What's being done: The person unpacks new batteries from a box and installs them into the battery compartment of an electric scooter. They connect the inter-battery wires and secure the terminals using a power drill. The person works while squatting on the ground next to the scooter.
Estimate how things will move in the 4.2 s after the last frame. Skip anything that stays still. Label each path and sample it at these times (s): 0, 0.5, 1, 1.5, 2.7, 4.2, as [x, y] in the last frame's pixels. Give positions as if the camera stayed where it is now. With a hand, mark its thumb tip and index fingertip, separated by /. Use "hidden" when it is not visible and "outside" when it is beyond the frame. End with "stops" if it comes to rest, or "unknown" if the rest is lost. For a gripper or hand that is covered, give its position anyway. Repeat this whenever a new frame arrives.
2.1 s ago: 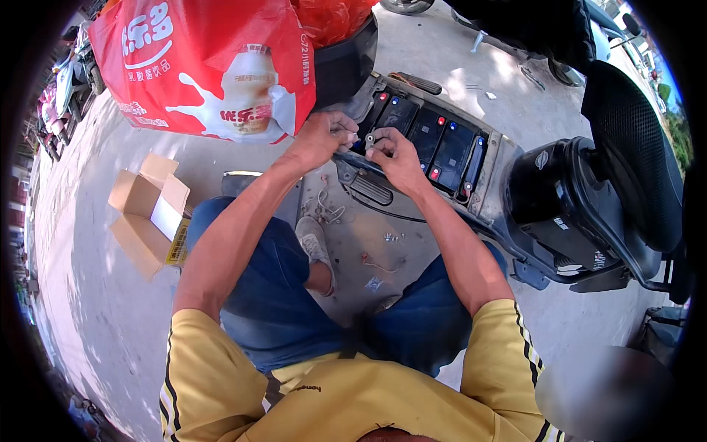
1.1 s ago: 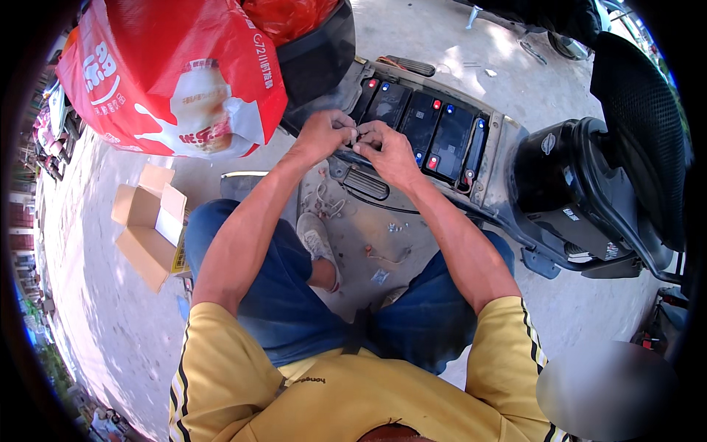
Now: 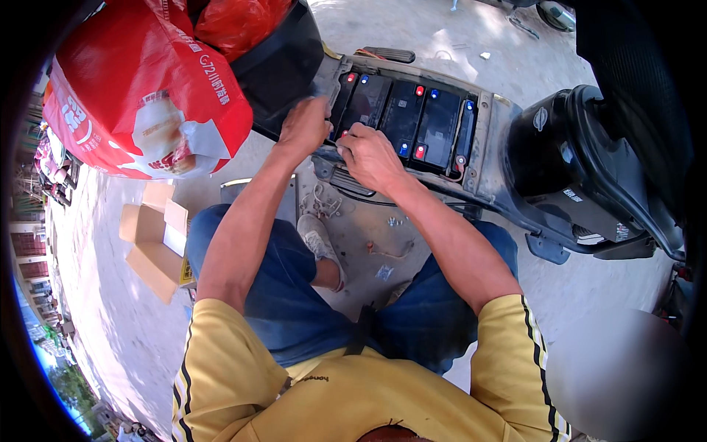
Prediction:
black battery cable with ring lug: [331, 135] [329, 138] [325, 132] [326, 129] [327, 130] [320, 125]
right hand: [342, 150]/[342, 147] [338, 150]/[341, 149] [340, 146]/[340, 145] [340, 147]/[338, 144] [337, 153]/[333, 140] [364, 152]/[362, 144]

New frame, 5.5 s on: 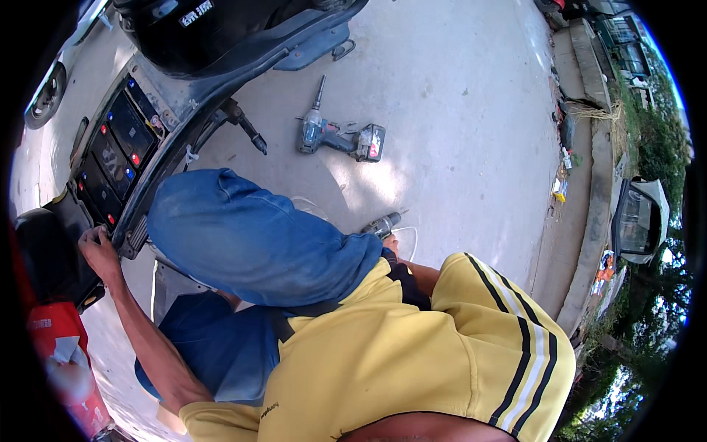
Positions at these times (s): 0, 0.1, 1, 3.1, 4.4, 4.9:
black and green cordless drill: [381, 227] [385, 224] [278, 92] [72, 228] [83, 233] [80, 219]
left hand: [98, 229]/[96, 229] [106, 229]/[105, 232] [114, 215]/[111, 214] [126, 228]/[117, 226] [139, 217]/[124, 215] [139, 217]/[123, 213]
right hand: [372, 255]/[390, 247] [375, 245]/[392, 237] [263, 154]/[272, 138] [95, 226]/[103, 213] [100, 221]/[103, 207] [101, 211]/[105, 198]

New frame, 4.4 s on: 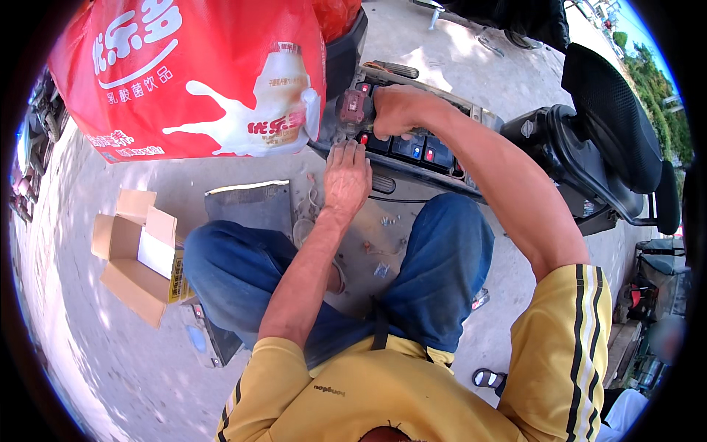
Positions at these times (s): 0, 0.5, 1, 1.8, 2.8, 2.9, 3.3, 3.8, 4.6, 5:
black and green cordless drill: [356, 108] [362, 100] [362, 96] [520, 232] [462, 304] [460, 305] [464, 302] hidden hidden hidden
left hand: [365, 162]/[361, 145] [363, 161]/[360, 142] [361, 162]/[359, 142] [340, 134]/[345, 119] [346, 135]/[351, 119] [351, 134]/[353, 118] [343, 167]/[344, 147] [297, 190]/[288, 184] [331, 228]/[331, 219] [330, 219]/[329, 211]
right hand: [382, 133]/[396, 135] [385, 130]/[395, 130] [390, 129]/[391, 128] [495, 243]/[503, 233] [452, 323]/[468, 316] [451, 321]/[466, 315] [444, 309]/[459, 309] [506, 284]/[514, 278] [447, 152]/[452, 137] [501, 132]/[499, 127]

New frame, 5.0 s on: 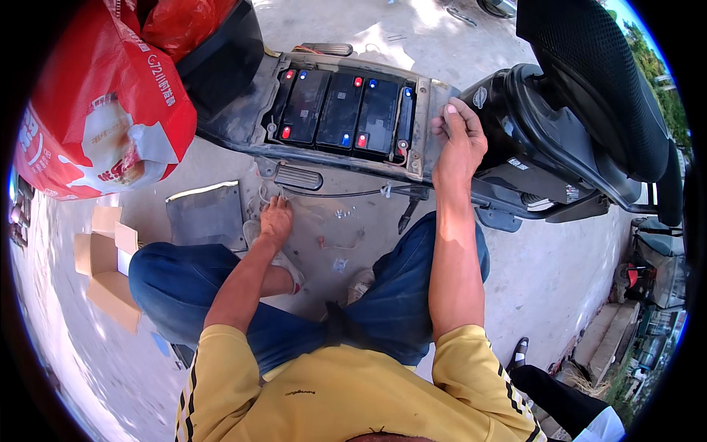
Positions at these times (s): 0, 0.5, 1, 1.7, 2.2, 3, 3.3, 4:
white jumper wire with ring terminals: hidden hidden [267, 195] [266, 191] [262, 200] [334, 195] [375, 151] [392, 123]
pale jumper wire with red end: [273, 208] [276, 213] [297, 240] [311, 230] stops
left hand: [286, 216]/[285, 206] [275, 208]/[281, 207] [293, 228]/[291, 222] [278, 206]/[277, 200] [254, 214]/[258, 206] [317, 140]/[318, 125] [325, 177]/[327, 143] [347, 148]/[345, 142]
right hand: [450, 107]/[448, 101] [418, 106]/[413, 98] [419, 108]/[415, 101] [415, 118]/[413, 110] [359, 133]/[360, 124] [322, 171]/[320, 169] [381, 116]/[375, 115] [409, 93]/[409, 96]

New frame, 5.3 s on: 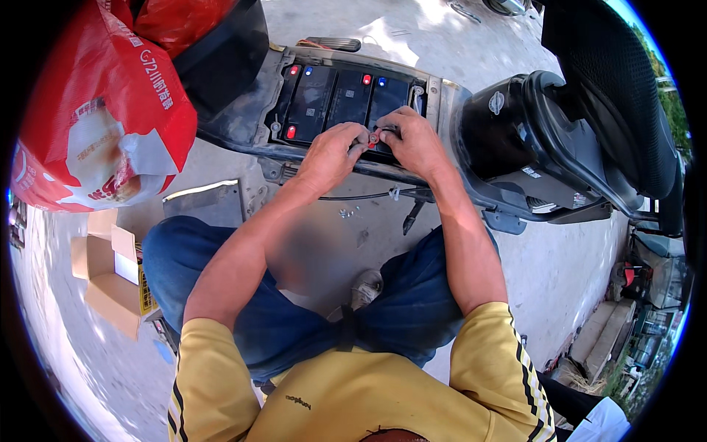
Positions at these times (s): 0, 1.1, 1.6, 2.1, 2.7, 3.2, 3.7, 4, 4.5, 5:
white jumper wire with ring terminals: [387, 130] [380, 119] [380, 113] [361, 129] [355, 141] [358, 143] [350, 142] [347, 141] [372, 124] [372, 127]
small silver terminal screw: hidden [344, 212] [347, 193] [355, 134] [330, 134] [349, 145] [344, 143] [341, 142] [364, 130] hidden
left hand: [361, 147]/[364, 139] [341, 213]/[340, 206] [358, 223]/[361, 218] [353, 126]/[352, 115] [326, 139]/[323, 126] [339, 156]/[339, 143] [332, 150]/[336, 139] [339, 144]/[334, 142] [357, 134]/[357, 131] [359, 142]/[363, 131]
right hand: [383, 133]/[379, 126] [387, 115]/[385, 113] [391, 113]/[387, 110] [372, 125]/[367, 120] [371, 142]/[368, 131] [366, 144]/[370, 134] [356, 141]/[357, 131] [353, 143]/[354, 134] [383, 123]/[382, 122] [378, 125]/[378, 124]

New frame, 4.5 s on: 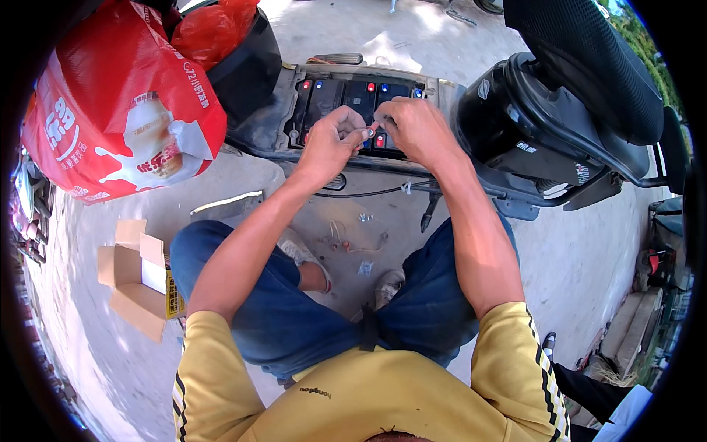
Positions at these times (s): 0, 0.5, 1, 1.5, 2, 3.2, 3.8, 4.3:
black and green cordless drill: hidden hidden hidden hidden [429, 301] [557, 271] [430, 124] [412, 122]
white jumper wire with ring terminals: [377, 125] [380, 130] [382, 130] [387, 125] [399, 115] [408, 121] hidden hidden
left hand: [365, 135]/[365, 132] [369, 144]/[372, 135] [372, 145]/[375, 138] [372, 142]/[370, 137] [368, 134]/[367, 130] [381, 139]/[377, 130] stops
right hand: [386, 122]/[386, 122] [386, 128]/[385, 128] [386, 129]/[386, 127] [404, 116]/[400, 104] [457, 289]/[471, 279] [527, 264]/[542, 249] [436, 157]/[448, 165] [423, 154]/[446, 163]

